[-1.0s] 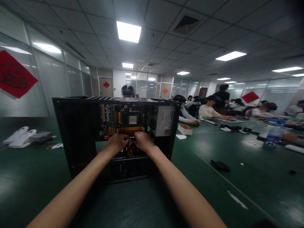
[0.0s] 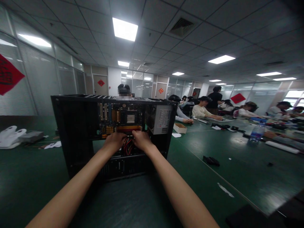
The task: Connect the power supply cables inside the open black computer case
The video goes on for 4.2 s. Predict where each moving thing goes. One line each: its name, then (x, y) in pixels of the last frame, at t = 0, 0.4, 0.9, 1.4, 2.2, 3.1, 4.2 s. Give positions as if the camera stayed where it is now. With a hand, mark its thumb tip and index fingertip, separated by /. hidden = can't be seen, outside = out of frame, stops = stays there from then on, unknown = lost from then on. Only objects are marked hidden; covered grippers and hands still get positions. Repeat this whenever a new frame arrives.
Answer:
multicolored power supply cable bundle: (128, 146) (129, 146) (128, 146) (129, 145) (129, 146) (130, 145) (134, 145)
left hand: (126, 138)/(128, 138) (126, 138)/(127, 138) (126, 138)/(127, 137) (126, 138)/(127, 137) (126, 138)/(127, 138) (125, 135)/(125, 135) (130, 155)/(130, 157)
right hand: (134, 139)/(133, 136) (134, 139)/(134, 136) (135, 137)/(135, 137) (136, 138)/(135, 138) (136, 137)/(133, 137) (137, 139)/(139, 141) (143, 157)/(151, 154)

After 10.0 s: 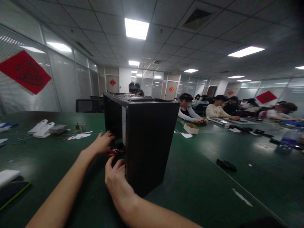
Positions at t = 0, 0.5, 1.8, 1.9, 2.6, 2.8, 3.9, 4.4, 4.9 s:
open black computer case: (137, 141) (137, 130) (132, 133) stops
multicolored power supply cable bundle: (114, 152) (114, 152) (114, 152) (147, 160) (145, 164) (146, 165) (147, 160) (152, 159) (151, 161)
left hand: (110, 145)/(116, 140) (125, 145)/(125, 138) (127, 167)/(127, 160) (126, 166)/(128, 158) (137, 180)/(139, 171) (141, 177)/(140, 174) (148, 156)/(143, 161) (155, 168)/(156, 156) (149, 171)/(158, 157)
right hand: (112, 171)/(112, 160) (147, 151)/(146, 146) (154, 152)/(157, 147) (152, 154)/(151, 146) (142, 168)/(143, 168) (146, 166)/(145, 166) (146, 169)/(144, 154) (151, 160)/(151, 153) (149, 163)/(149, 157)

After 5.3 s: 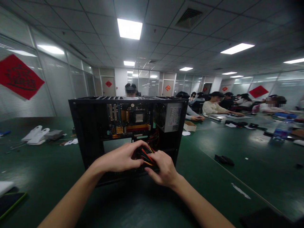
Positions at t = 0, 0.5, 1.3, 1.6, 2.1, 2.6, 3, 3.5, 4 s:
multicolored power supply cable bundle: (148, 156) (149, 150) (152, 148) (151, 148) (148, 147) (140, 144) stops
left hand: (144, 162)/(151, 149) (146, 158)/(148, 147) (144, 152)/(151, 133) (143, 149)/(150, 135) (139, 144)/(143, 131) (131, 138)/(133, 135) (133, 138)/(134, 136) stops
right hand: (147, 168)/(147, 157) (153, 158)/(152, 156) (155, 154)/(153, 154) (154, 155)/(151, 152) (150, 142)/(141, 138) (148, 138)/(144, 136) (148, 140)/(145, 138) (146, 141)/(146, 142) (146, 142)/(146, 141)

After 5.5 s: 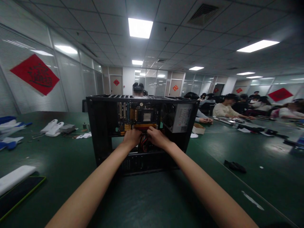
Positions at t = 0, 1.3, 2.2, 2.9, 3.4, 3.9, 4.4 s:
left hand: (141, 136)/(142, 136) (140, 135)/(142, 135) (142, 134)/(142, 135) (143, 134)/(142, 135) (142, 135)/(142, 136) (143, 139)/(142, 142) (142, 157)/(143, 151)
right hand: (150, 136)/(148, 136) (150, 137)/(148, 135) (149, 137)/(148, 134) (151, 134)/(149, 135) (151, 134)/(150, 136) (158, 148)/(163, 150) (160, 153)/(166, 153)

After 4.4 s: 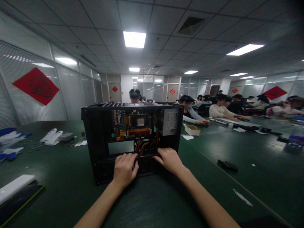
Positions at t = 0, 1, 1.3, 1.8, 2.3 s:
right hand: (154, 156)/(160, 155) (155, 156)/(160, 156) (157, 156)/(161, 154) (160, 154)/(162, 154) (155, 156)/(161, 154)

